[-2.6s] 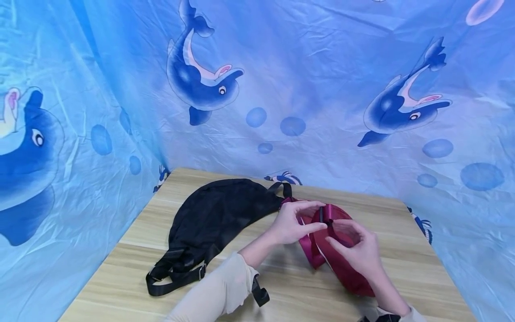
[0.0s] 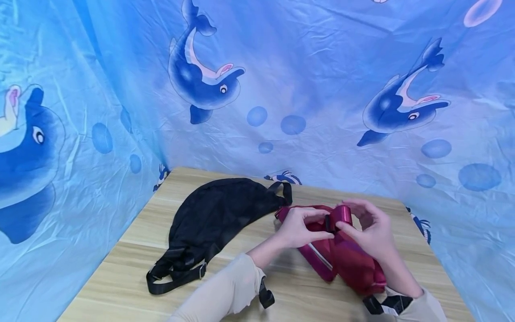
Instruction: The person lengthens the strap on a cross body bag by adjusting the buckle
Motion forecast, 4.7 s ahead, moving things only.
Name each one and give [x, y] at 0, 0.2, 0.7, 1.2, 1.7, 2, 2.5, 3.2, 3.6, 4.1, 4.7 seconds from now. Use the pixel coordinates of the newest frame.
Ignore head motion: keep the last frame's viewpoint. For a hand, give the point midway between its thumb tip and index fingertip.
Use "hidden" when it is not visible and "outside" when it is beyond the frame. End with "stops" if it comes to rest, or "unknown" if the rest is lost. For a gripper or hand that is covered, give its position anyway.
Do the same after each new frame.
right hand: [336, 216] [331, 219] [340, 211] [345, 214] [334, 216] [335, 222] [336, 227] [333, 228] [333, 230] [333, 232] [338, 224]

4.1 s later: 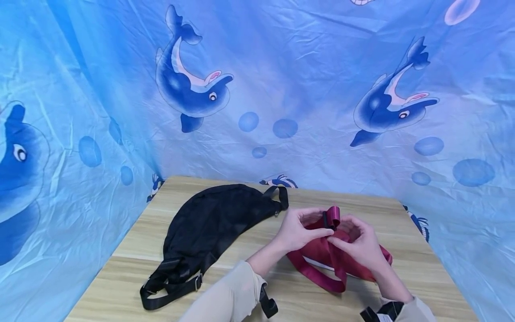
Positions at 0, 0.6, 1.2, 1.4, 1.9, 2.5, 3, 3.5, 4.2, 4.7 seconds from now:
dark red cross body bag: [335, 249] [335, 247] [339, 248] [339, 249] [341, 249] [339, 249] [340, 248] [340, 250] [338, 260] [337, 256]
left hand: [328, 222] [330, 223] [328, 225] [330, 224] [330, 225] [327, 222] [328, 221] [328, 223] [329, 233] [330, 228]
right hand: [329, 233] [334, 224] [340, 213] [333, 216] [333, 215] [330, 227] [329, 234] [328, 238] [329, 243] [331, 241]

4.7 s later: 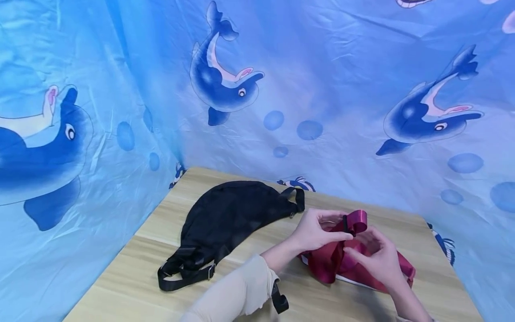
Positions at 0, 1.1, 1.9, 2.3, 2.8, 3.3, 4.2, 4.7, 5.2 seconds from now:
right hand: [348, 244] [356, 224] [354, 223] [346, 240] [345, 243] [344, 245] [345, 240] [348, 238] [362, 222]

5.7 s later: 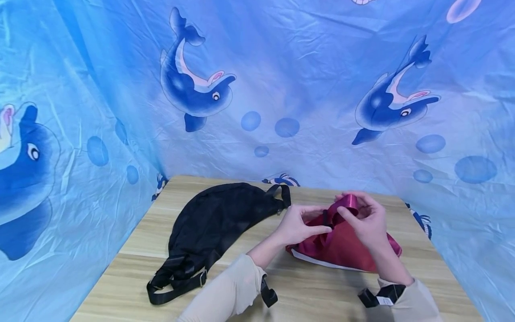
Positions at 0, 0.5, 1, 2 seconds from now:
left hand: [328, 220] [321, 211] [319, 207] [310, 203]
right hand: [338, 201] [322, 227] [321, 230] [327, 230]

